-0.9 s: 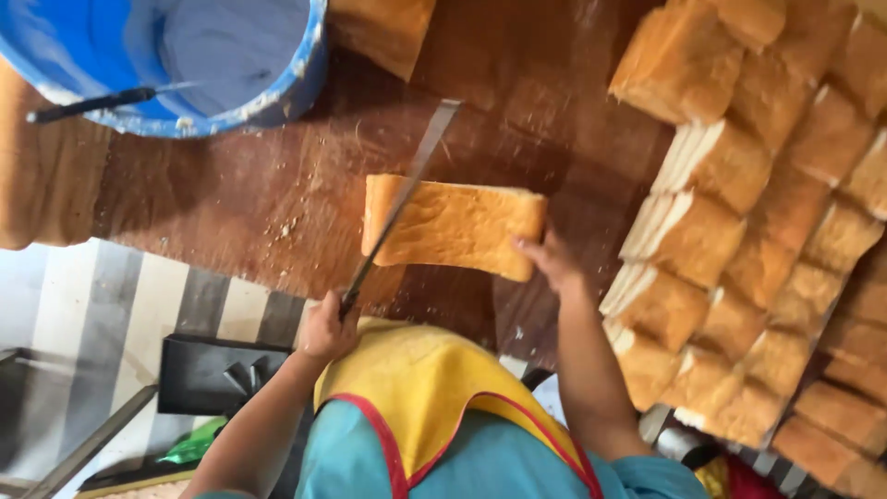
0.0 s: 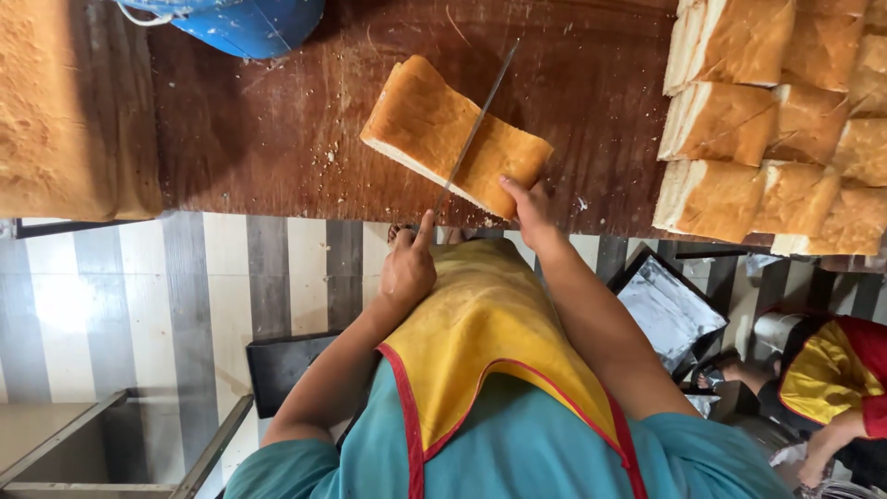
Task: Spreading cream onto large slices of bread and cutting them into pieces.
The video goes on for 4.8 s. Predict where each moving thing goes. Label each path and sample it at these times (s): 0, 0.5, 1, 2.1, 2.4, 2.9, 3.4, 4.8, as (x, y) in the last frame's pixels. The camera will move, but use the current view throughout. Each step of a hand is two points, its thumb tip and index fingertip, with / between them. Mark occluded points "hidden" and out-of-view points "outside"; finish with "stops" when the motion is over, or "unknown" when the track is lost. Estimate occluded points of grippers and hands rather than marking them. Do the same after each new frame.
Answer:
long bread knife: (470, 140) (459, 150) (462, 155) (490, 96) (436, 212) (487, 102) (435, 193) (495, 185)
stack of bread slices: (456, 139) (452, 142) (450, 135) (450, 130) (450, 130) (450, 130) (450, 130) (500, 170)
left hand: (422, 252)/(429, 211) (410, 262)/(417, 223) (411, 269)/(418, 232) (441, 225)/(440, 183) (397, 303)/(404, 268) (422, 238)/(431, 203) (402, 256)/(408, 230) (423, 279)/(437, 243)
right hand: (503, 178)/(509, 169) (505, 177)/(514, 164) (470, 158)/(486, 121) (455, 152)/(458, 110) (445, 161)/(434, 129) (445, 166)/(433, 130) (490, 166)/(507, 120) (511, 173)/(542, 145)

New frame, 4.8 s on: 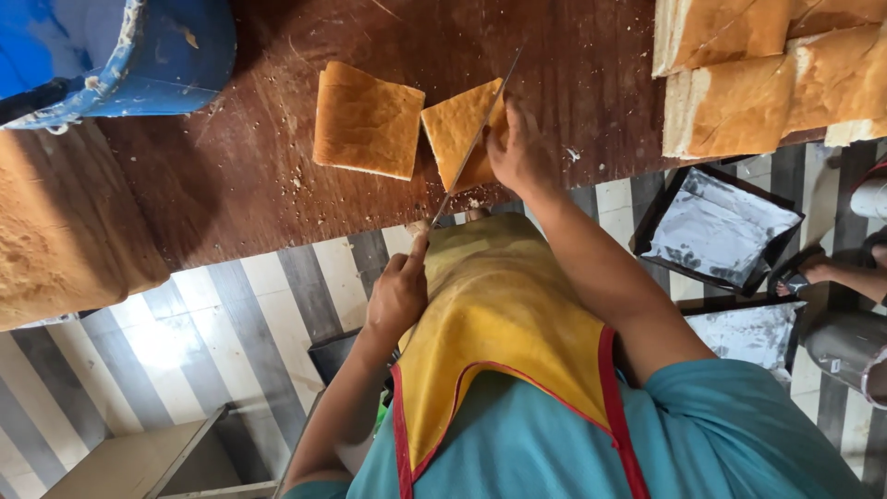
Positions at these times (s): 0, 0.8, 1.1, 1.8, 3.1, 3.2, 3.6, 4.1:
long bread knife: (468, 154) (448, 201) (468, 135) (478, 86) hidden hidden (448, 34) outside
stack of bread slices: (468, 136) (463, 134) (458, 126) (458, 120) (485, 119) (503, 121) (473, 110) outside
left hand: (419, 270)/(423, 232) (413, 296)/(415, 258) (433, 220)/(441, 182) (424, 228)/(431, 191) (434, 225)/(441, 198) (444, 222)/(452, 193) (452, 169)/(460, 154) (500, 1)/outside
right hand: (488, 132)/(513, 91) (486, 130)/(505, 88) (475, 131)/(491, 87) (426, 158)/(422, 112) (513, 105)/(544, 96) (538, 115)/(542, 123) (503, 129)/(522, 121) (570, 4)/(561, 1)

